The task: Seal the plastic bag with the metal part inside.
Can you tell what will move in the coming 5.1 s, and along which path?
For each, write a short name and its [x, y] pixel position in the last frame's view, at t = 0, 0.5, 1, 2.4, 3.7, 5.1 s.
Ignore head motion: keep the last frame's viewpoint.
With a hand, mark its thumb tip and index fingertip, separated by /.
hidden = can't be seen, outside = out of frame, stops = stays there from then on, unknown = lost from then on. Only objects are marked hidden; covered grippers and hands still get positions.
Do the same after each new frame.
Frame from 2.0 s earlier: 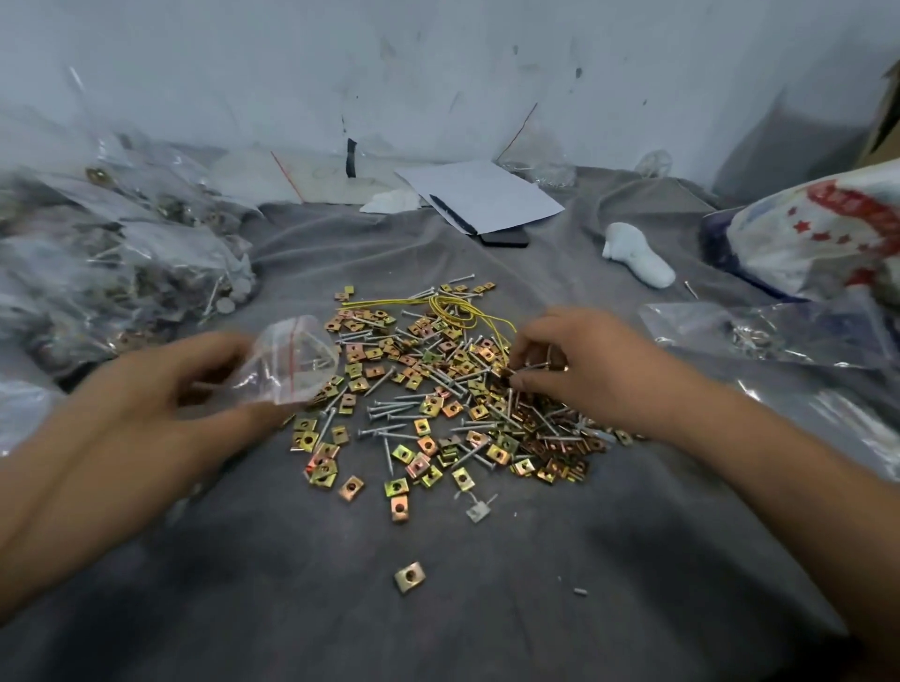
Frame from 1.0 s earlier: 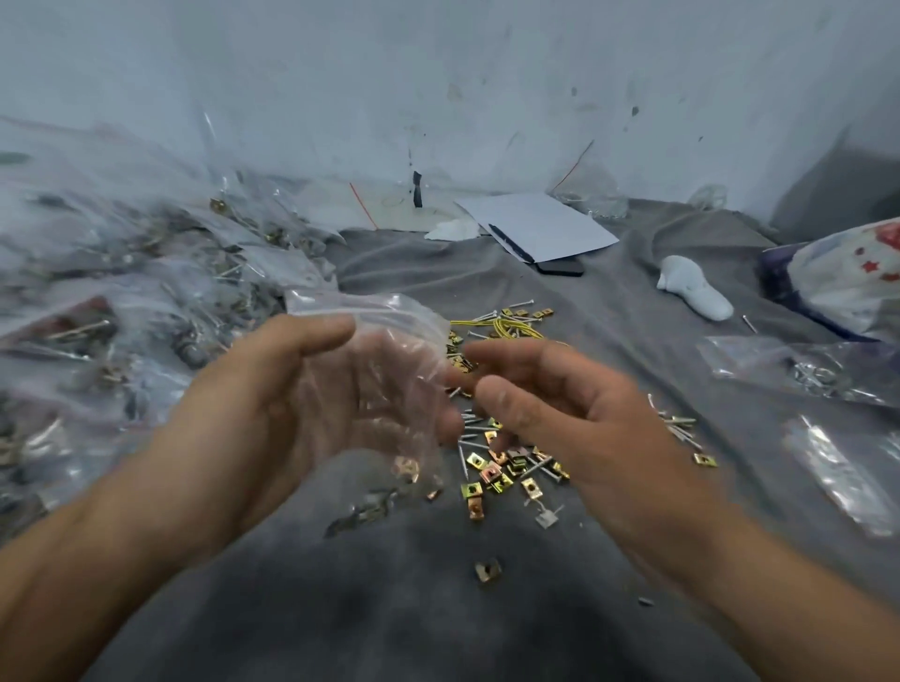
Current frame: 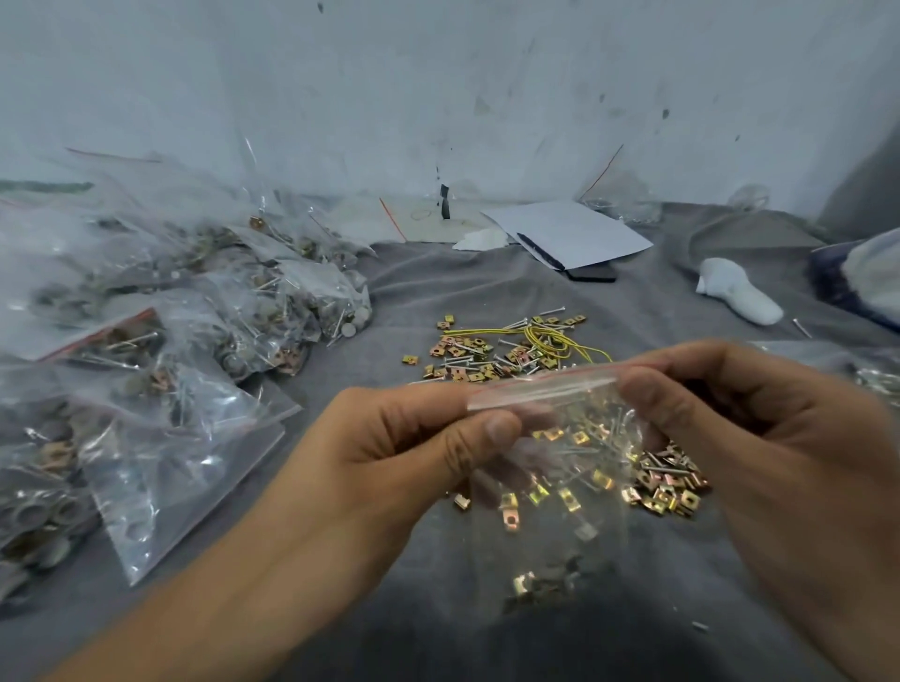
clear zip bag with metal parts: [548, 492] [519, 452] [544, 455] [545, 477] [549, 454] hidden
left hand: [513, 421]/[541, 405] [479, 400]/[474, 382] [485, 405]/[492, 385] [520, 423]/[514, 405] [512, 400]/[489, 376] unknown
right hand: [645, 402]/[629, 379] [618, 403]/[614, 378] [639, 384]/[641, 375] [579, 430]/[591, 423] [621, 410]/[602, 391] unknown

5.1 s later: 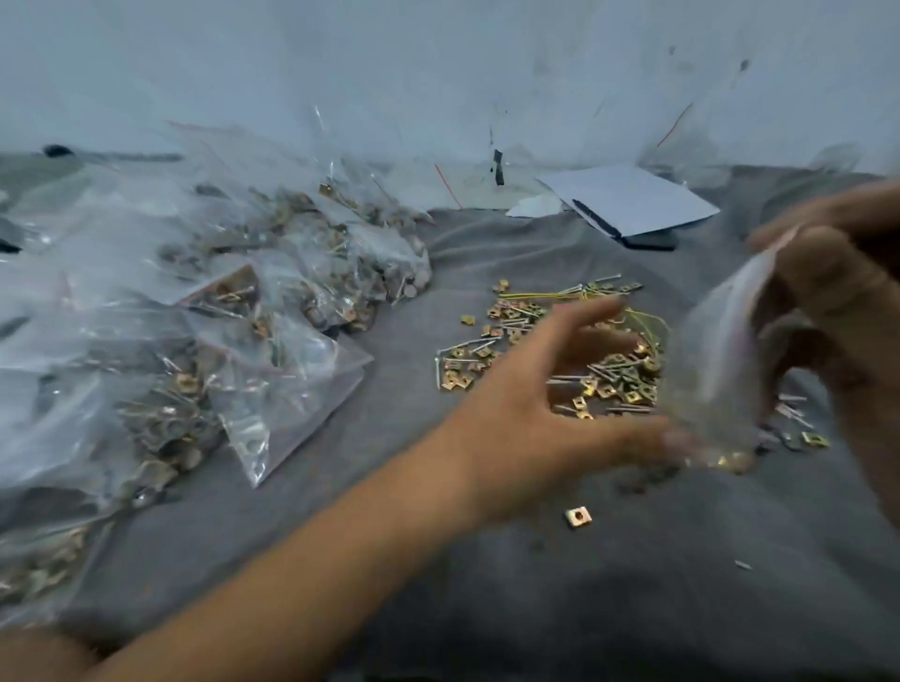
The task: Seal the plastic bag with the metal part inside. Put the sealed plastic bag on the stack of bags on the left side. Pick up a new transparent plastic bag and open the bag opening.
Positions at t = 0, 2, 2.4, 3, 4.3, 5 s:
empty clear zip bag: hidden hidden hidden [836, 327] [581, 419] [568, 427]

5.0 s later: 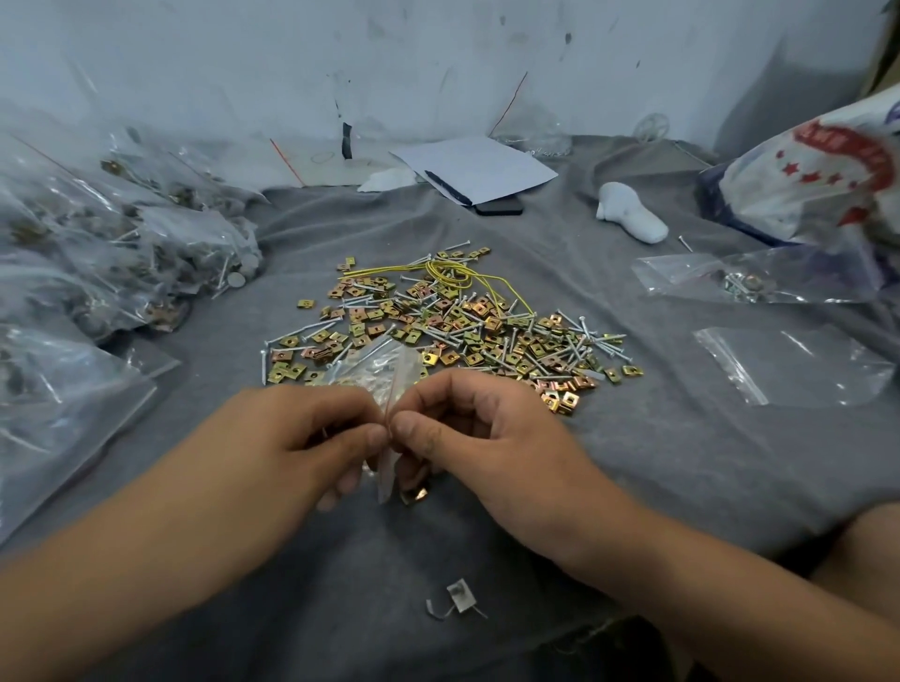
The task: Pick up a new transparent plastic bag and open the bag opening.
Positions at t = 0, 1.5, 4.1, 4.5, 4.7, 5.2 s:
empty clear zip bag: [377, 401] [353, 385] [439, 511] [391, 433] [362, 426] [250, 416]
right hand: [406, 424]/[402, 424] [409, 419]/[408, 430] [413, 472]/[407, 442] [405, 441]/[399, 392] [392, 435]/[390, 406] [558, 418]/[564, 393]

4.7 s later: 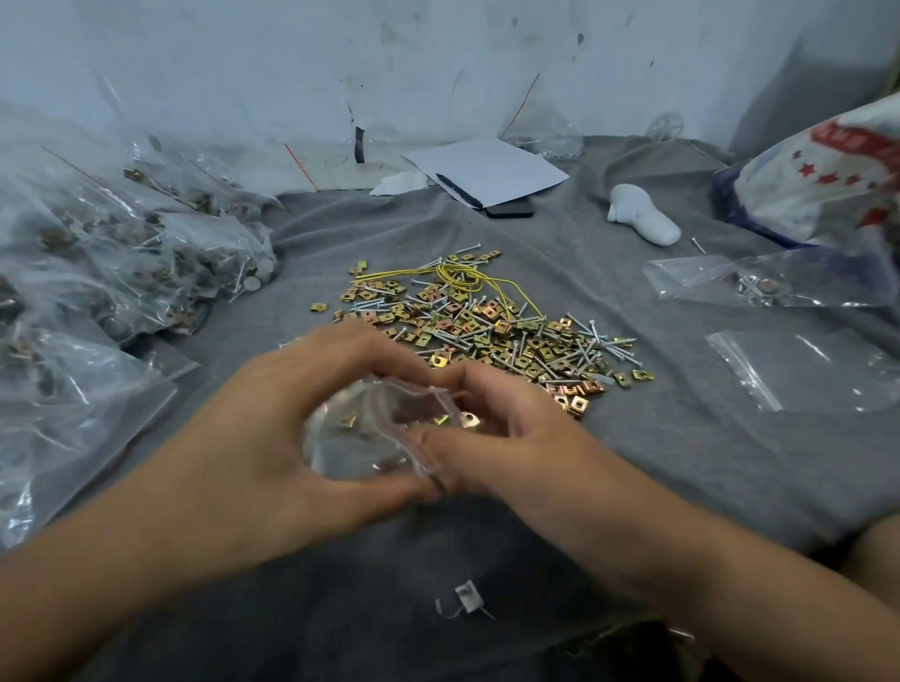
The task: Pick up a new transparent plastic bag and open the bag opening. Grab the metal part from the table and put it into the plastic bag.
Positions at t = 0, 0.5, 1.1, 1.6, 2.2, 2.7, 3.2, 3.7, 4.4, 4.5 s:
empty clear zip bag: [373, 430] [265, 419] [193, 462] stops
brass square clip nut: hidden [564, 397] [503, 348] [452, 394] [453, 393] [455, 423] [438, 480] [433, 451] [430, 410] [432, 404]
left hand: [442, 508]/[444, 386] [326, 488]/[325, 375] [393, 449]/[382, 319] [439, 428]/[460, 412] [450, 403]/[461, 435] [439, 429]/[450, 451] [427, 480]/[427, 509] [417, 466]/[414, 472] [417, 434]/[430, 413] [422, 432]/[434, 406]
right hand: [401, 439]/[400, 410] [566, 422]/[572, 397] [512, 380]/[516, 336] [457, 413]/[461, 373] [455, 424]/[457, 375] [445, 437]/[472, 412] [418, 480]/[453, 483] [423, 459]/[438, 450] [432, 445]/[442, 440] [435, 443]/[446, 432]

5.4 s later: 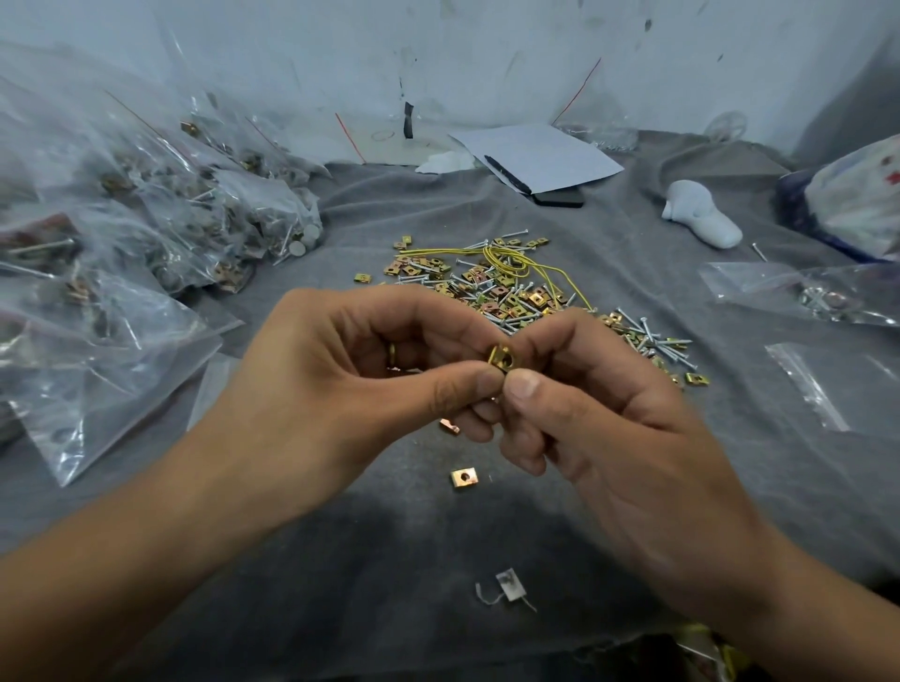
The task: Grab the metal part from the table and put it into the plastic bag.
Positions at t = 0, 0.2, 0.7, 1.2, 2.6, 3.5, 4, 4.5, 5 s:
brass square clip nut: [501, 359] [506, 360] [507, 363] [506, 343] [491, 385] [516, 371] [513, 367] [514, 359] [491, 374]
left hand: [491, 384]/[497, 349] [498, 389]/[509, 355] [501, 388]/[511, 365] [497, 361]/[511, 329] [486, 383]/[491, 406] [521, 370]/[502, 422] [511, 369]/[500, 417] [505, 388]/[511, 363] [487, 384]/[499, 360]
right hand: [514, 387]/[509, 385] [515, 370]/[507, 386] [518, 363]/[500, 376] [533, 357]/[514, 351] [505, 403]/[500, 388] [523, 381]/[495, 400] [511, 370]/[488, 395] [513, 365]/[496, 386] [499, 381]/[476, 388]

